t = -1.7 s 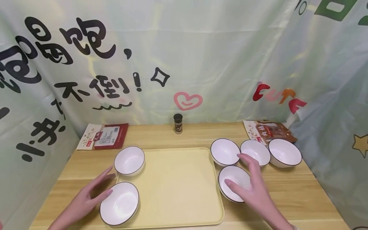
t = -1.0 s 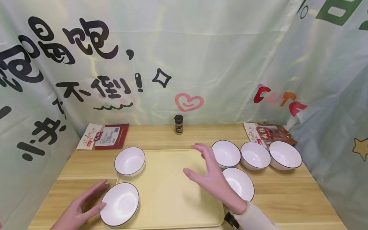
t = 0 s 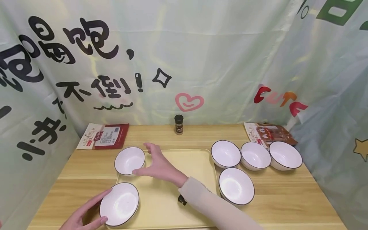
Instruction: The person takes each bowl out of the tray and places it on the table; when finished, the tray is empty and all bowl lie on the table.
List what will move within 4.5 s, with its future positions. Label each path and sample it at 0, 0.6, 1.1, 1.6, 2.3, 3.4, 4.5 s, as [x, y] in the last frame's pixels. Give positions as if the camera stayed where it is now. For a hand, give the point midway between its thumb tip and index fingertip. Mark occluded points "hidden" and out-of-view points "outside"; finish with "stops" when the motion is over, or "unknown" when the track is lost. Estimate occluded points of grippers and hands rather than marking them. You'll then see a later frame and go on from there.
white bowl with dark rim: [130, 162] [130, 162] [130, 161] [135, 160] [145, 157] [184, 156] [246, 165]
right hand: [141, 158] [133, 161] [132, 162] [137, 159] [148, 157] [187, 156] [249, 165]

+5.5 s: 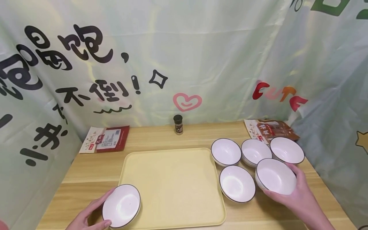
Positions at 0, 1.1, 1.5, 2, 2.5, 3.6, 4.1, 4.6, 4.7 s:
white bowl with dark rim: [275, 177] [274, 184] stops
left hand: [117, 204] [116, 204] [117, 204] [115, 201] [105, 187] [123, 167] [127, 170] stops
right hand: [283, 176] [280, 183] [278, 182] [282, 170] [262, 163] [162, 185] [130, 203] [124, 206] [123, 206]

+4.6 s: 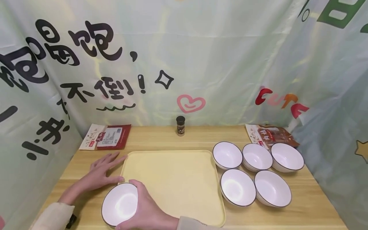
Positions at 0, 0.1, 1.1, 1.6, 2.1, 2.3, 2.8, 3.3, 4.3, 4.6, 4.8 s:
white bowl with dark rim: [121, 204] [122, 205] [120, 209] [128, 203] [146, 187] [157, 180] [188, 163] [220, 158] [286, 159] [304, 166] [309, 171]
right hand: [124, 205] [124, 205] [123, 209] [131, 202] [149, 187] [160, 180] [191, 163] [224, 156] [293, 157] [311, 163] [318, 168]

